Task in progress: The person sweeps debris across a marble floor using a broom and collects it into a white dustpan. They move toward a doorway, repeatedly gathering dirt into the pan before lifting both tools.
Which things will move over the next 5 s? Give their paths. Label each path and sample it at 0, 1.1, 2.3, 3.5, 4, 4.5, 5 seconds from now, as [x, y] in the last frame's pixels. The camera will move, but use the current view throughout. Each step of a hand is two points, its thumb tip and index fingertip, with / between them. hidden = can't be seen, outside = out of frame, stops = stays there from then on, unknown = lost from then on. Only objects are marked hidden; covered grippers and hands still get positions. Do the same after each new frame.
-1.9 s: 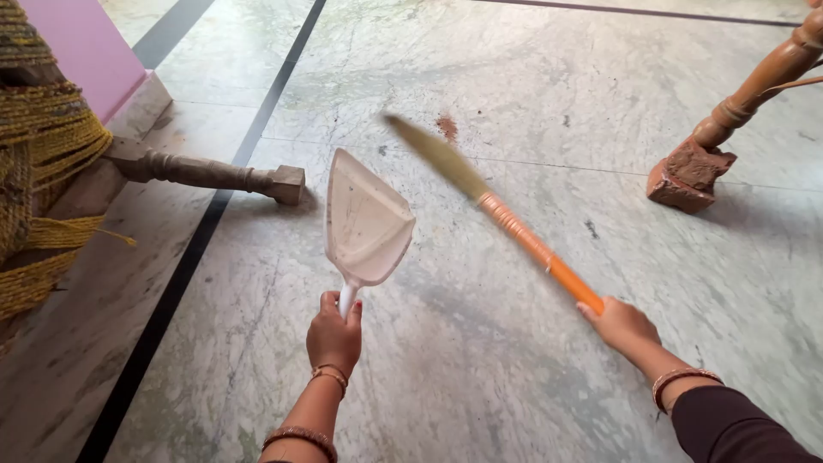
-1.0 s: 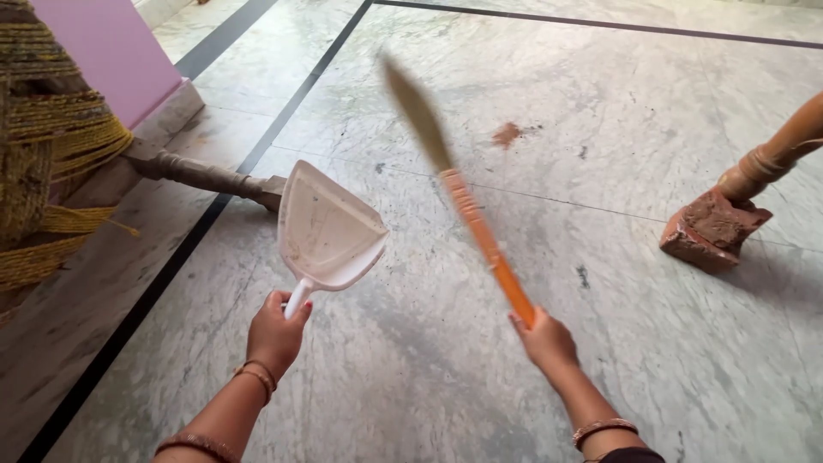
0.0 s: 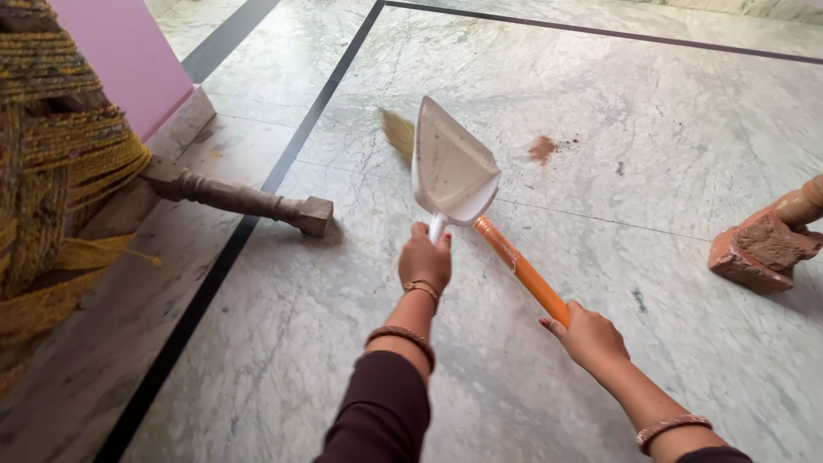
white plastic dustpan: [451, 167] [344, 160] [253, 156] [316, 151] [350, 182] [375, 176] [365, 174]
grass broom with orange handle: [486, 226] [310, 192] [323, 169] [399, 191] [504, 185] [513, 220] [457, 238]
left hand: [445, 235]/[428, 231] [361, 235]/[349, 236] [277, 235]/[264, 236] [320, 225]/[307, 226] [353, 249]/[342, 250] [368, 246]/[356, 244] [364, 243]/[351, 242]
right hand: [539, 320]/[569, 323] [421, 233]/[440, 219] [354, 223]/[380, 213] [480, 255]/[499, 257] [524, 262]/[539, 280] [565, 306]/[587, 327] [538, 317]/[552, 324]

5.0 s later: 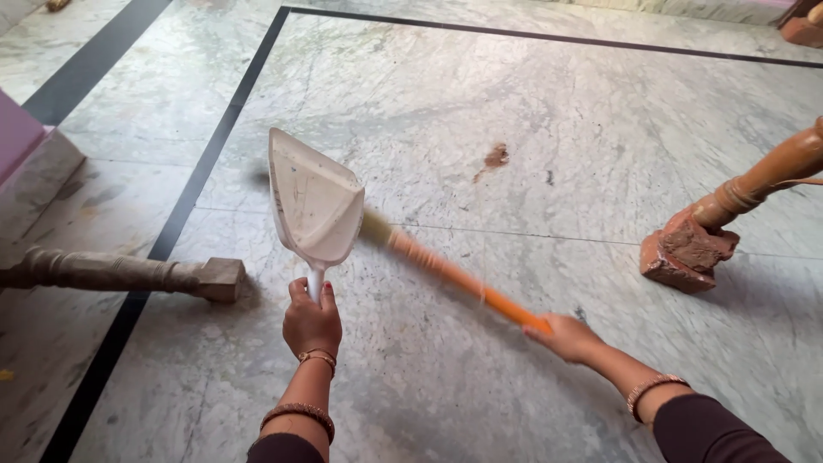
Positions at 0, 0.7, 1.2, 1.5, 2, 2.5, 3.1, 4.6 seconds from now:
white plastic dustpan: [315, 203] [306, 212] [306, 209] [295, 207] [302, 200] [282, 195] [306, 176] [429, 123]
grass broom with orange handle: [424, 256] [543, 201] [436, 257] [505, 209] [385, 222] [353, 215] [336, 230] [480, 224]
left hand: [326, 284]/[310, 283] [315, 291]/[299, 293] [317, 288]/[302, 290] [303, 289]/[286, 290] [311, 285]/[294, 284] [290, 274]/[272, 276] [291, 233]/[272, 237] [409, 185]/[397, 185]
right hand: [521, 330]/[535, 333] [560, 278]/[571, 301] [536, 333]/[557, 341] [536, 296]/[553, 318] [467, 291]/[491, 301] [420, 277]/[441, 272] [408, 283]/[426, 281] [554, 320]/[573, 334]

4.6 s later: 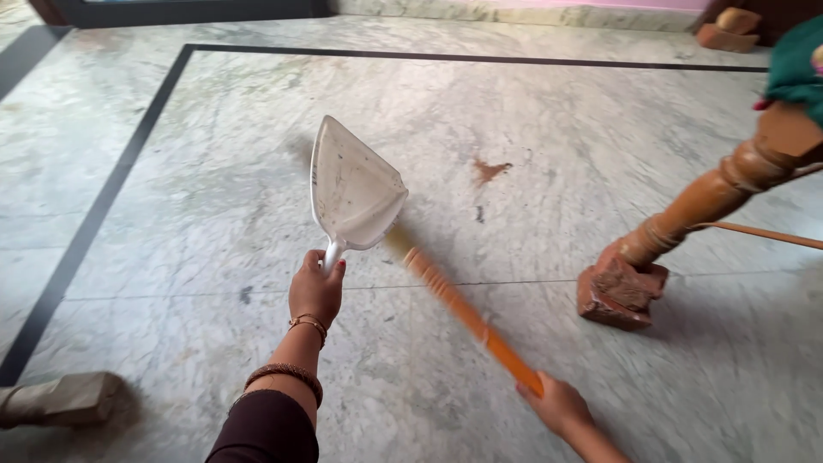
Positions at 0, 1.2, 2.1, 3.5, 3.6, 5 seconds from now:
white plastic dustpan: [354, 188] [356, 194] [345, 200] [344, 201] [351, 200] [338, 220]
grass broom with orange handle: [430, 277] [497, 273] [401, 244] [429, 273] [417, 239] [456, 251]
small pile of reddish-brown dirt: [487, 171] [487, 171] [478, 171] [417, 143] [400, 140] [364, 151]
left hand: [340, 262]/[328, 261] [348, 261]/[335, 263] [339, 266]/[325, 270] [339, 266]/[324, 268] [339, 267]/[325, 267] [335, 294]/[323, 284]
right hand: [518, 376]/[540, 385] [434, 340]/[441, 353] [380, 331]/[383, 341] [366, 378]/[373, 381] [398, 339]/[401, 339] [445, 360]/[455, 358]

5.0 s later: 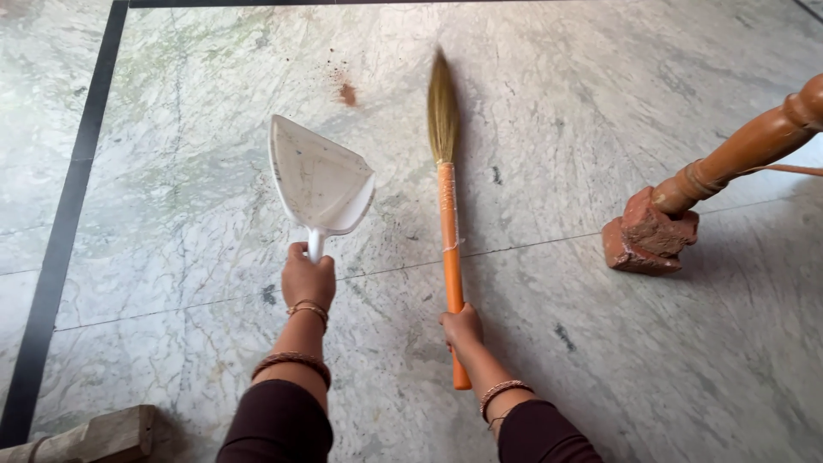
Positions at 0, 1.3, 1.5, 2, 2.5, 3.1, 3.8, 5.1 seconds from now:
white plastic dustpan: [319, 180] [275, 181] [211, 179] [42, 214] outside outside [75, 227] outside
grass broom with orange handle: [447, 206] [322, 246] [179, 308] [180, 241] [113, 277] [163, 228] [183, 256] [100, 146]
left hand: [324, 259]/[309, 250] [292, 268]/[276, 267] [244, 271]/[225, 272] [109, 321]/[86, 323] [41, 372]/[11, 380] [71, 362]/[47, 369] [126, 318]/[107, 323] [85, 253]/[57, 268]
right hand: [442, 317]/[451, 313] [382, 305]/[403, 300] [352, 314]/[366, 294] [249, 286]/[278, 286] [197, 329]/[225, 319] [259, 289]/[281, 285] [276, 288]/[298, 277] [174, 246]/[200, 248]

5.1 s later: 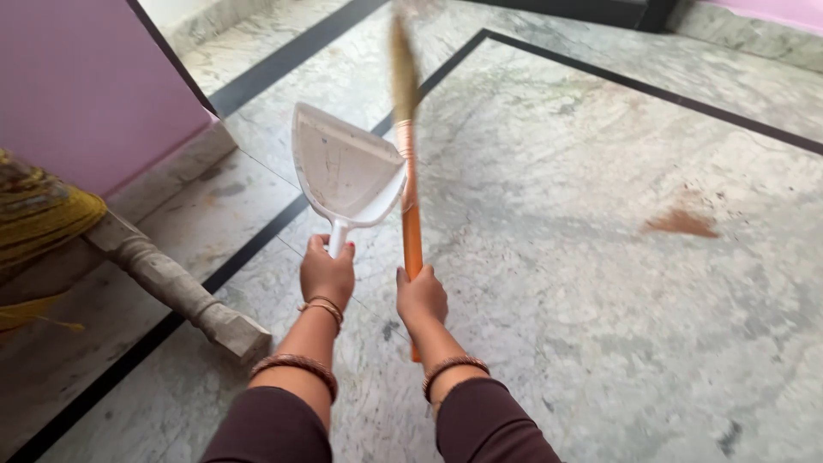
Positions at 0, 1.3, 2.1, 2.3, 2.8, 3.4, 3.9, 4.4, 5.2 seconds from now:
white plastic dustpan: [347, 168] [493, 176] [397, 134] [370, 134] [333, 133] [336, 137] [355, 138] [385, 137] [418, 142]
grass broom with orange handle: [408, 174] [449, 222] [348, 190] [402, 183] [311, 163] [427, 165] [416, 177] [539, 194] [470, 199]
left hand: [350, 244]/[333, 243] [520, 237]/[505, 237] [413, 194]/[400, 201] [383, 191]/[371, 197] [342, 196]/[330, 200] [342, 199]/[330, 203] [360, 201]/[347, 204] [378, 203]/[366, 204] [404, 209]/[390, 210]
right hand: [401, 270]/[417, 280] [536, 318]/[552, 318] [429, 259]/[445, 254] [431, 237]/[451, 239] [362, 233]/[383, 231] [433, 239]/[448, 251] [429, 255]/[443, 264] [519, 272]/[525, 288] [571, 274]/[573, 271]

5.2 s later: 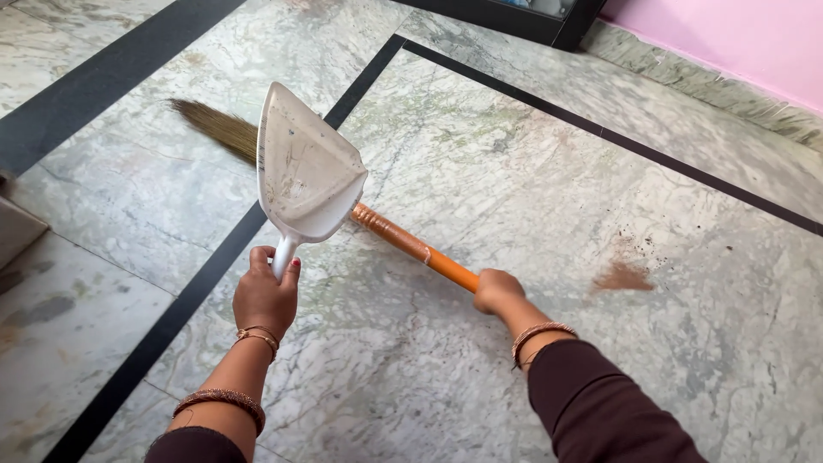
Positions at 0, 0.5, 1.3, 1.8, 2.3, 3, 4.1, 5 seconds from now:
white plastic dustpan: [306, 168] [383, 150] [431, 114] [469, 84] [374, 44] [293, 59] [481, 102] [558, 171]
grass broom with orange handle: [375, 223] [340, 203] [560, 201] [378, 183] [261, 173] [335, 150] [564, 196] [636, 215]
left hand: [295, 260]/[276, 260] [354, 219]/[329, 213] [412, 176]/[396, 170] [440, 165]/[425, 160] [381, 139]/[366, 136] [311, 148]/[295, 153] [448, 174]/[434, 170] [543, 237]/[527, 238]
right hand: [489, 305]/[489, 298] [399, 278]/[415, 273] [550, 274]/[549, 305] [445, 286]/[466, 305] [357, 258]/[375, 251] [337, 157]/[345, 185] [525, 263]/[512, 286] [631, 297]/[634, 328]

